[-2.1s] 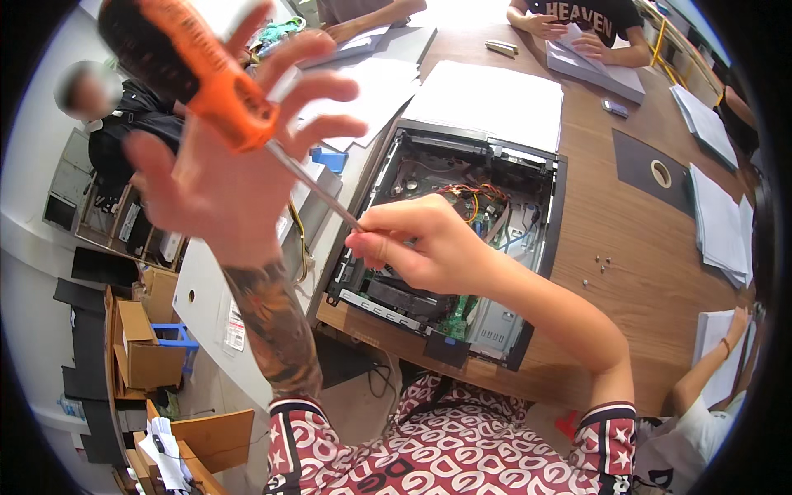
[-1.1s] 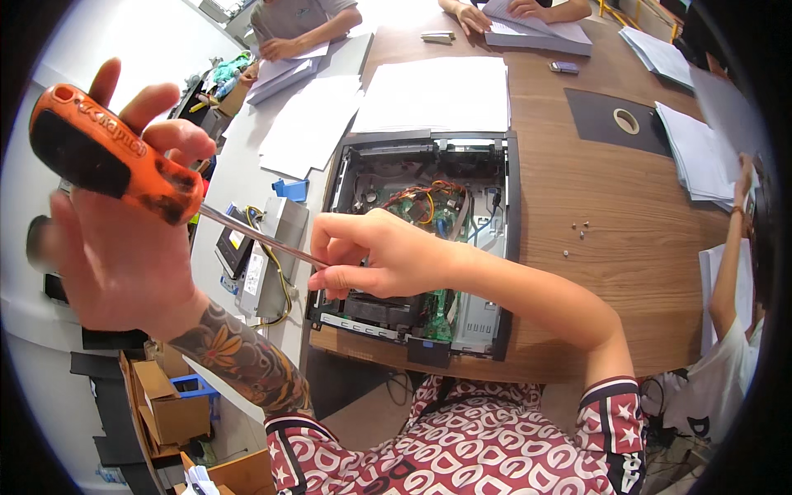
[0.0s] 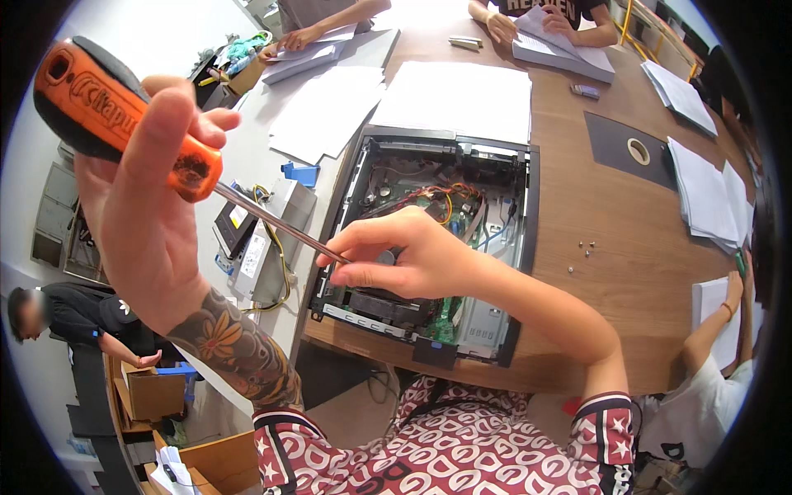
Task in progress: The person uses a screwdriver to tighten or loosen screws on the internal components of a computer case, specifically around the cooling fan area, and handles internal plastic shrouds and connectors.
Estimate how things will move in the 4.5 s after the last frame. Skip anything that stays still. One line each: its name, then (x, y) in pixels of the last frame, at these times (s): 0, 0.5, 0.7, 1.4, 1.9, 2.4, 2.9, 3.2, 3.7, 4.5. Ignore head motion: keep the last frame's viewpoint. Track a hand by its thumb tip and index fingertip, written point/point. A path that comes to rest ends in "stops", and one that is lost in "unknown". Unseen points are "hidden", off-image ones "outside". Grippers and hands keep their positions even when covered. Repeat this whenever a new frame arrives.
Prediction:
orange and black screwdriver: (196, 171) (199, 166) (190, 166) (212, 149) (258, 111) (237, 83) (288, 95) (305, 112) (304, 133) (299, 115)
left hand: (125, 137)/(139, 54) (182, 137)/(157, 50) (74, 204)/(174, 17) (135, 179)/(162, 12) (168, 148)/(219, 8) (189, 96)/(245, 17) (230, 155)/(277, 35) (313, 207)/(330, 182) (347, 227)/(337, 178) (367, 235)/(342, 211)
right hand: (341, 278)/(328, 270) (340, 285)/(329, 260) (343, 275)/(332, 261) (348, 270)/(338, 270) (354, 259)/(364, 255) (350, 262)/(335, 251) (353, 244)/(340, 236) (355, 247)/(343, 246) (324, 186)/(318, 86) (335, 252)/(332, 205)

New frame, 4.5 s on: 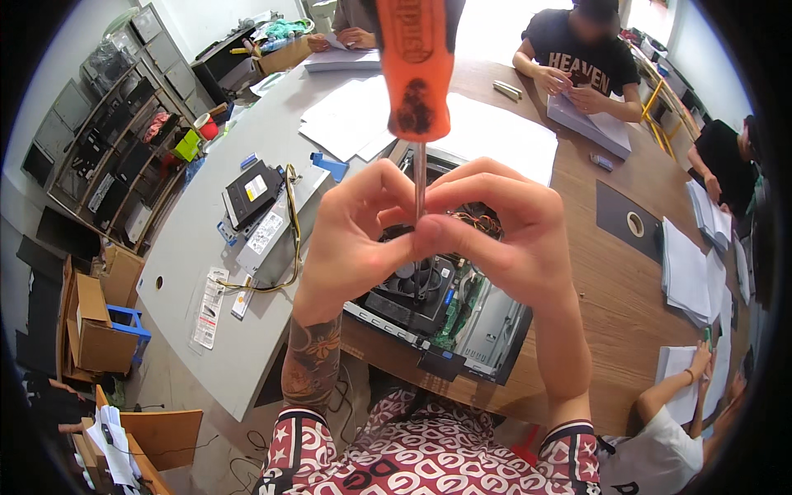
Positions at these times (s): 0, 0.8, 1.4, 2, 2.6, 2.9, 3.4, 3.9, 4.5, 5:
orange and black screwdriver: (420, 114) (300, 132) (265, 136) (298, 154) (312, 129) (327, 129) (320, 132) (306, 135) (329, 148) (320, 127)
left hand: (440, 236)/(423, 209) (418, 268)/(398, 233) (403, 262)/(378, 224) (401, 268)/(398, 228) (400, 268)/(400, 228) (410, 266)/(413, 226) (400, 268)/(398, 241) (398, 268)/(398, 229) (407, 273)/(408, 243) (413, 284)/(408, 227)
right hand: (423, 241)/(427, 200) (379, 252)/(380, 228) (372, 259)/(362, 237) (389, 253)/(374, 227) (387, 265)/(373, 233) (392, 254)/(381, 234) (400, 255)/(394, 231) (387, 259)/(381, 235) (388, 261)/(379, 239) (396, 249)/(385, 232)

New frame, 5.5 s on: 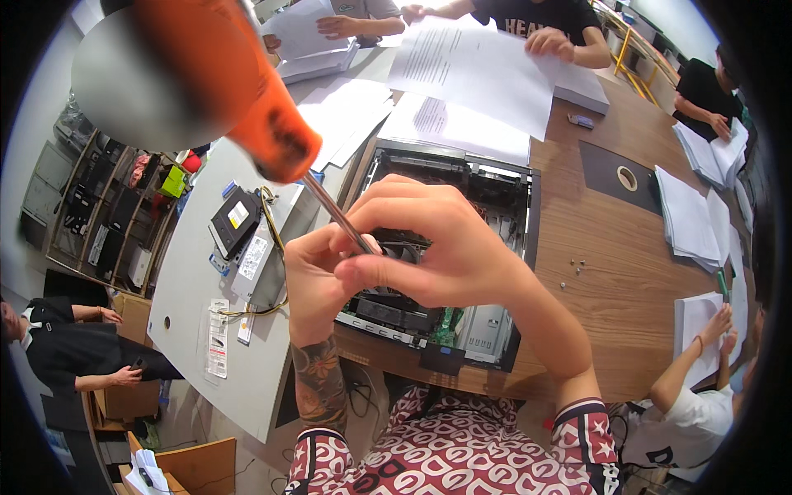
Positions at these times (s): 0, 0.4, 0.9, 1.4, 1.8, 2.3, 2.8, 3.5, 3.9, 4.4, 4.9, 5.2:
orange and black screwdriver: (282, 146) (297, 163) (284, 145) (260, 153) (276, 146) (274, 156) (267, 160) (265, 158) (282, 145) (337, 129) (353, 141) (375, 150)
left hand: (380, 269)/(374, 230) (387, 276)/(382, 243) (390, 272)/(384, 230) (394, 273)/(390, 223) (386, 274)/(379, 237) (381, 277)/(384, 249) (383, 276)/(382, 231) (385, 275)/(379, 239) (394, 281)/(391, 233) (401, 275)/(401, 226) (408, 285)/(408, 225) (403, 298)/(422, 258)
right hand: (357, 264)/(347, 244) (365, 269)/(354, 259) (363, 259)/(350, 247) (357, 260)/(351, 238) (358, 258)/(348, 241) (358, 267)/(343, 250) (363, 260)/(353, 252) (356, 267)/(342, 250) (362, 258)/(358, 248) (373, 252)/(364, 235) (375, 264)/(370, 245) (384, 261)/(366, 251)

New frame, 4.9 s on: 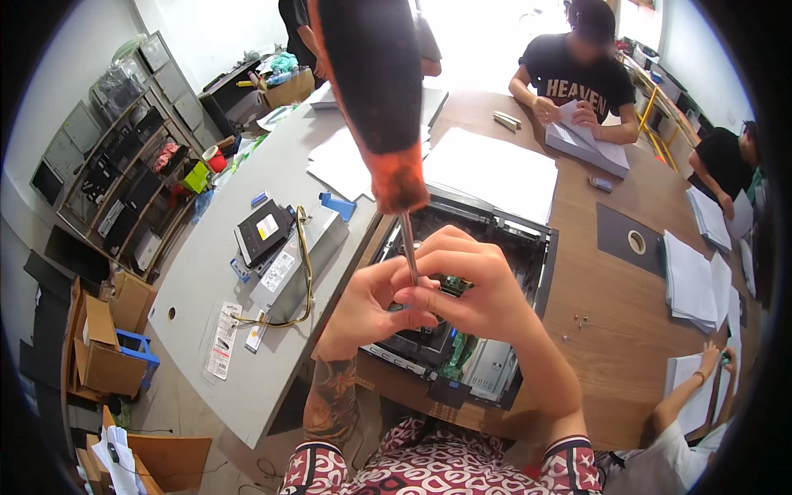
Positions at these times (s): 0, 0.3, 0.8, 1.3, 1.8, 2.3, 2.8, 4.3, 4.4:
orange and black screwdriver: (400, 186) (418, 197) (400, 172) (417, 177) (404, 153) (389, 150) (381, 178) (477, 157) (473, 155)
left hand: (429, 322)/(435, 268) (420, 333)/(443, 299) (420, 320)/(431, 295) (430, 337)/(434, 308) (432, 325)/(436, 284) (419, 313)/(422, 278) (417, 319)/(422, 286) (429, 318)/(440, 299) (429, 318)/(436, 298)
right hand: (406, 300)/(403, 282) (416, 298)/(401, 288) (413, 295)/(402, 284) (409, 295)/(409, 283) (412, 290)/(406, 274) (407, 296)/(402, 278) (408, 305)/(398, 288) (427, 302)/(415, 290) (424, 303)/(413, 290)

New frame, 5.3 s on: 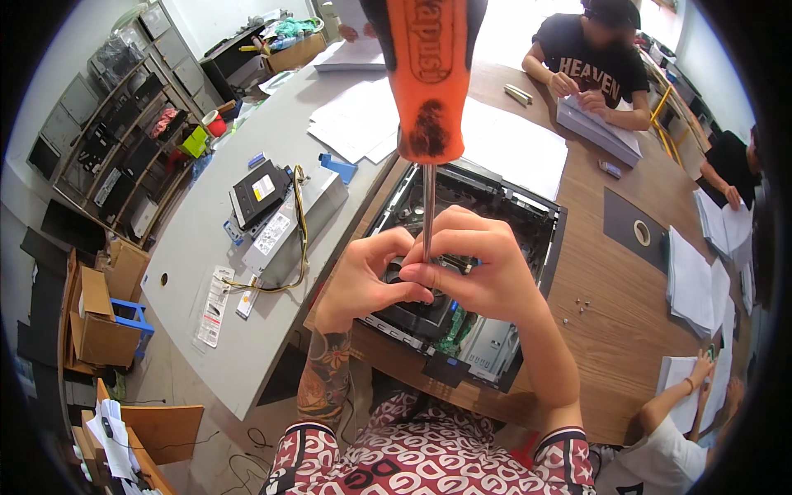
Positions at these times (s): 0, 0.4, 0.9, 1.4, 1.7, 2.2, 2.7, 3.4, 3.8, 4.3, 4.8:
orange and black screwdriver: (431, 134) (421, 142) (417, 134) (427, 130) (402, 153) (423, 125) (384, 90) (419, 77) (321, 110) (380, 102) (368, 102)
left hand: (428, 281)/(421, 262) (407, 277)/(380, 271) (426, 285)/(434, 268) (424, 280)/(434, 267) (422, 284)/(426, 273) (423, 282)/(432, 270) (423, 288)/(436, 272) (422, 285)/(434, 258) (424, 286)/(424, 261) (421, 292)/(429, 270) (424, 292)/(425, 263)
right hand: (415, 276)/(414, 260) (419, 274)/(412, 270) (413, 269)/(408, 248) (421, 258)/(412, 250) (411, 267)/(407, 249) (415, 263)/(402, 258) (410, 257)/(398, 245) (417, 253)/(403, 251) (406, 271)/(402, 252) (411, 279)/(405, 265) (410, 277)/(401, 261)

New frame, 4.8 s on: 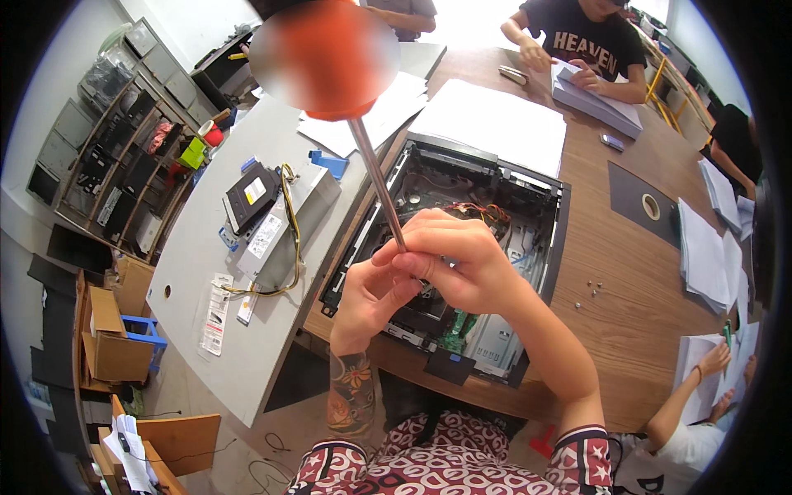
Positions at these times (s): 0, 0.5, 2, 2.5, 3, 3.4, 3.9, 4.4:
orange and black screwdriver: (340, 89) (327, 94) (339, 103) (333, 80) (352, 66) (296, 83) (295, 98) (313, 37)
left hand: (420, 285)/(420, 254) (421, 279)/(421, 249) (410, 277)/(413, 256) (410, 275)/(413, 250) (419, 282)/(419, 252) (421, 278)/(404, 265) (417, 282)/(418, 269) (418, 286)/(426, 267)

